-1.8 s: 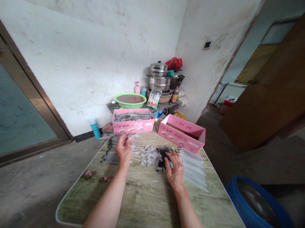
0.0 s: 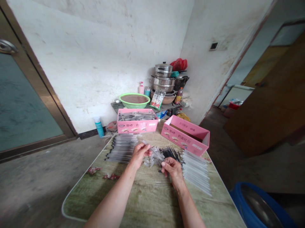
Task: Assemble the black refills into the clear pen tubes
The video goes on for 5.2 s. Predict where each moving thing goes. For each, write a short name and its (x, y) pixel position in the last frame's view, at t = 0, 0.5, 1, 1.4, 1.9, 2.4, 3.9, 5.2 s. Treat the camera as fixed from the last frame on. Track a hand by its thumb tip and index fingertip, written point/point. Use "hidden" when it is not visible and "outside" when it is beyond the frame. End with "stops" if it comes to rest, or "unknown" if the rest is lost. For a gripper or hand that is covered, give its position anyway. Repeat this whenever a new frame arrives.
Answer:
clear pen tube: (155, 155) (155, 155) (155, 155) (148, 149) (155, 154) (156, 154) (156, 158) (158, 158)
right hand: (163, 161)/(163, 166) (164, 160)/(162, 166) (163, 162)/(165, 165) (163, 165)/(163, 166) (164, 160)/(162, 167) (165, 160)/(162, 167) (159, 164)/(160, 171) (161, 161)/(156, 167)

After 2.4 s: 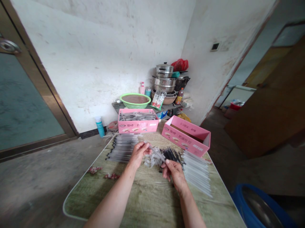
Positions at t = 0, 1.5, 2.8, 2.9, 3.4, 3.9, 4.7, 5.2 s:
left hand: (150, 144)/(150, 145) (154, 147)/(153, 151) (155, 148)/(156, 150) stops
right hand: (166, 160)/(163, 168) (160, 164)/(161, 172) (162, 161)/(157, 167) (162, 162)/(158, 169) (162, 161)/(157, 170) stops

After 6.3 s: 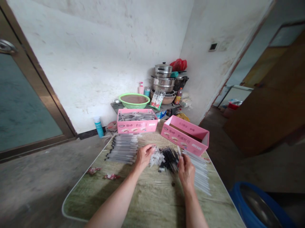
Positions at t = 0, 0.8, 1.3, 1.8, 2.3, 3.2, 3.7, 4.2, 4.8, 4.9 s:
clear pen tube: hidden hidden hidden hidden (132, 137) (155, 153) stops
left hand: (155, 148)/(156, 147) (154, 154)/(158, 149) (137, 151)/(138, 147) (133, 153)/(136, 151) (133, 137)/(132, 136) (148, 143)/(147, 143) stops
right hand: (182, 157)/(180, 154) (195, 160)/(192, 157) (187, 159)/(186, 156) (187, 159)/(186, 156) (176, 159)/(174, 156) (165, 159)/(163, 168) (166, 159)/(162, 166) (166, 158)/(162, 164) (164, 159)/(161, 166) (164, 159)/(161, 167)

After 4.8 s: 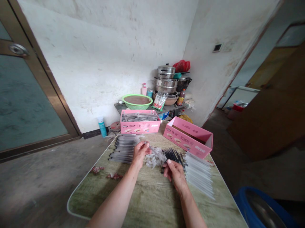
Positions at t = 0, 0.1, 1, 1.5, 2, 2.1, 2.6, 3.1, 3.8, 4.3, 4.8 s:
clear pen tube: (158, 155) (158, 155) (157, 155) (156, 155) (143, 146) (144, 146) (146, 147) (151, 149) (162, 159) stops
left hand: (150, 144)/(149, 144) (150, 144)/(149, 144) (151, 144)/(149, 144) (149, 143)/(148, 143) (139, 139)/(137, 141) (139, 140)/(138, 141) (143, 141)/(142, 141) (146, 142)/(145, 141) (157, 149)/(159, 147) (159, 150)/(159, 154) (157, 149)/(158, 152)
right hand: (168, 161)/(164, 167) (167, 161)/(164, 168) (166, 162)/(166, 168) (168, 161)/(168, 168) (174, 161)/(174, 166) (174, 162)/(174, 165) (177, 160)/(175, 158) (171, 163)/(169, 162) (170, 160)/(164, 168) (164, 164)/(162, 172) (163, 163)/(161, 172)

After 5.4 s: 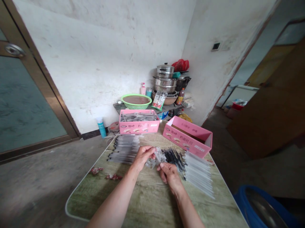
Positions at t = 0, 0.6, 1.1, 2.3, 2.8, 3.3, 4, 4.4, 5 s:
clear pen tube: (160, 161) (161, 164) (160, 161) (159, 161) (179, 161) (198, 161) hidden hidden hidden
left hand: (156, 149)/(157, 152) (156, 149)/(157, 151) (155, 148)/(157, 151) (157, 149)/(157, 152) (150, 144)/(150, 147) (156, 155)/(157, 155) (150, 151)/(153, 149) (136, 148)/(139, 146) (141, 152)/(143, 152)
right hand: (161, 162)/(157, 171) (163, 162)/(157, 170) (162, 162)/(157, 170) (159, 163)/(158, 171) (159, 167)/(158, 171) (196, 160)/(195, 158) (191, 161)/(191, 160) (188, 160)/(187, 160) (187, 160)/(186, 160)

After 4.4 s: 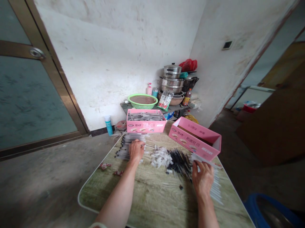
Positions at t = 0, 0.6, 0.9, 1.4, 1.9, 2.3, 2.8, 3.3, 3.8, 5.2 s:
clear pen tube: hidden hidden (142, 137) (158, 149) (161, 149) stops
left hand: (142, 147)/(145, 145) (147, 151)/(149, 151) (147, 139)/(146, 137) (154, 141)/(153, 140) (157, 143)/(157, 143) (163, 149)/(164, 149) stops
right hand: (195, 162)/(194, 162) (194, 162)/(192, 162) (187, 162)/(185, 159) (173, 162)/(168, 169) (172, 162)/(167, 168) (173, 161)/(168, 168) stops

